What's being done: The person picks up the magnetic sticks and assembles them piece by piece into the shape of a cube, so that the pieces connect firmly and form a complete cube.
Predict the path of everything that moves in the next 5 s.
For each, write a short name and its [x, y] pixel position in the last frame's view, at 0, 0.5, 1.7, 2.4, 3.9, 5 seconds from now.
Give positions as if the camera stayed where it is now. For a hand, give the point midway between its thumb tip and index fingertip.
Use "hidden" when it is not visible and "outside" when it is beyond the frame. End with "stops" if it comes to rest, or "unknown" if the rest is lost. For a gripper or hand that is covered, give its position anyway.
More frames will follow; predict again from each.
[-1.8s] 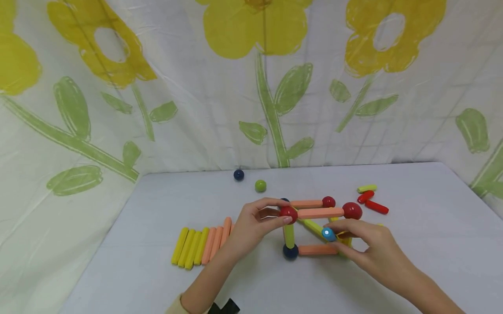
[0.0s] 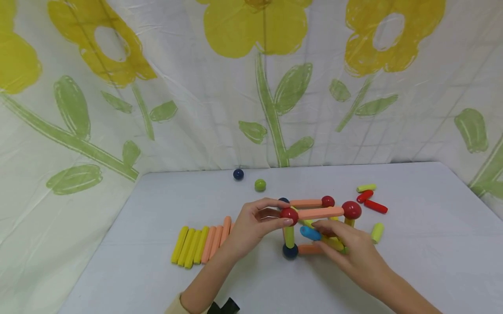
partly built magnetic cube frame: [316, 226] [318, 226] [318, 227] [318, 228] [318, 224] [302, 211]
joined blue and yellow stick: [323, 239] [321, 237] [321, 235] [321, 235] [316, 229] [282, 200]
left hand: [288, 214] [290, 218] [290, 217] [289, 217] [284, 236] [271, 196]
right hand: [311, 237] [307, 235] [348, 207] [350, 212] [333, 203] [327, 239]

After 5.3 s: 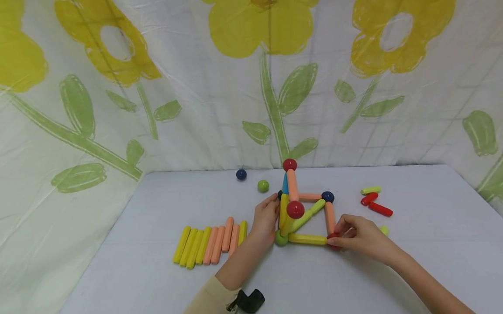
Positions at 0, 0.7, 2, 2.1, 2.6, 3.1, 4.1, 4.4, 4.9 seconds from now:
long yellow magnetic stick: [242, 234] [242, 234] [252, 235] [254, 231] [279, 241] [284, 245] [289, 251] stops
left hand: [273, 198] [255, 209] [250, 229] [254, 227] [273, 232] [280, 236] [261, 182] [263, 184] [261, 180]
right hand: [330, 239] [330, 230] [322, 231] [318, 236] [291, 246] [285, 246] [287, 251] stops

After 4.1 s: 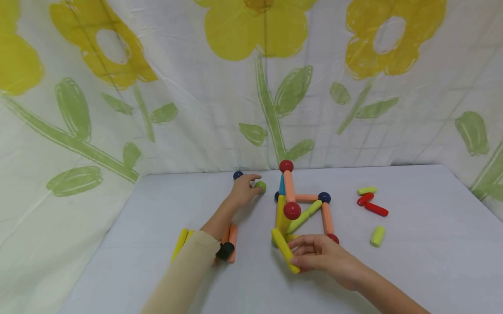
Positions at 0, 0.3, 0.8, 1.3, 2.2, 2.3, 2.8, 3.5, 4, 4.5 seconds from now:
long yellow magnetic stick: [286, 251] [286, 252] [289, 249] [291, 246] [290, 245] [292, 246] [299, 256] [311, 254] [333, 236] [337, 228]
green magnetic ball: [260, 187] [261, 187] [261, 184] [260, 195] [270, 217] [271, 218] [280, 228] [303, 227] [334, 212] [342, 209]
left hand: [259, 183] [260, 185] [258, 181] [256, 192] [266, 213] [267, 214] [277, 225] [274, 213] [289, 207] [286, 208]
right hand: [285, 252] [285, 253] [288, 250] [290, 247] [291, 247] [291, 248] [292, 249] [304, 241] [330, 227] [335, 221]

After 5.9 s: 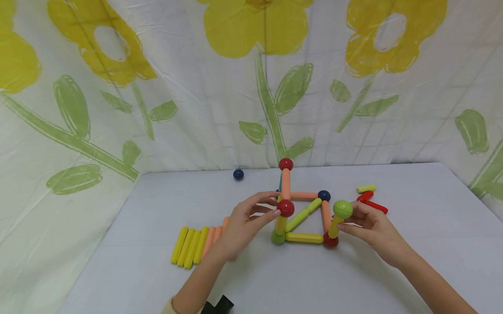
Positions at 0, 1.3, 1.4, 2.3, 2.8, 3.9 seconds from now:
long peach magnetic stick: hidden [234, 240] [235, 239] [246, 237] [249, 236] [281, 205]
left hand: [276, 204] [243, 233] [244, 232] [245, 238] [246, 236] [279, 211]

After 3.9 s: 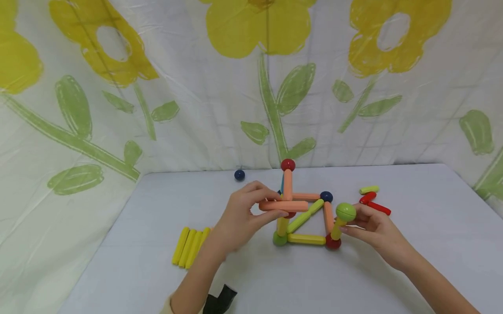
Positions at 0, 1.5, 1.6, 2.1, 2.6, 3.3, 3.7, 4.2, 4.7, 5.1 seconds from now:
long yellow magnetic stick: [338, 229] [338, 229] [338, 229] [337, 230] [337, 229] [336, 226] [330, 221] stops
green magnetic ball: [346, 212] [346, 213] [346, 213] [344, 214] [344, 213] [342, 209] [335, 203] stops
long peach magnetic stick: [284, 206] [312, 208] [312, 208] [313, 210] [312, 211] [310, 209] [304, 206] stops
left hand: [281, 212] [309, 213] [309, 213] [311, 213] [295, 206] [281, 210] [276, 206] [251, 208] [231, 224] [232, 232]
right hand: [338, 221] [338, 222] [338, 222] [336, 223] [336, 223] [328, 239] [323, 233] [323, 231] [334, 223] [353, 211]

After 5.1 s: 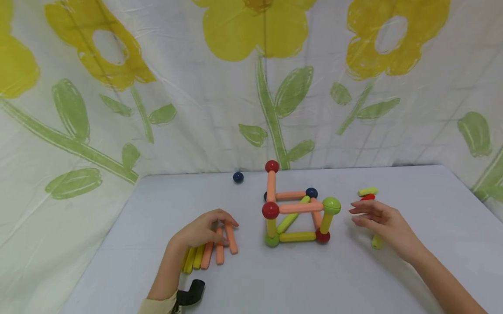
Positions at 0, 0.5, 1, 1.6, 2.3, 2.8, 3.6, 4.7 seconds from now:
long peach magnetic stick: [231, 238] [236, 235] [239, 234] [240, 234] [245, 237] [250, 241] [267, 245] [284, 259]
short lime green magnetic stick: [377, 242] [377, 242] [379, 241] [378, 242] [373, 231] [366, 223] [345, 239] [324, 252]
left hand: [231, 234] [234, 233] [238, 235] [238, 234] [241, 236] [249, 243] [267, 249] [283, 259]
right hand: [351, 213] [372, 214] [375, 236] [375, 243] [367, 232] [361, 224] [338, 240] [316, 251]

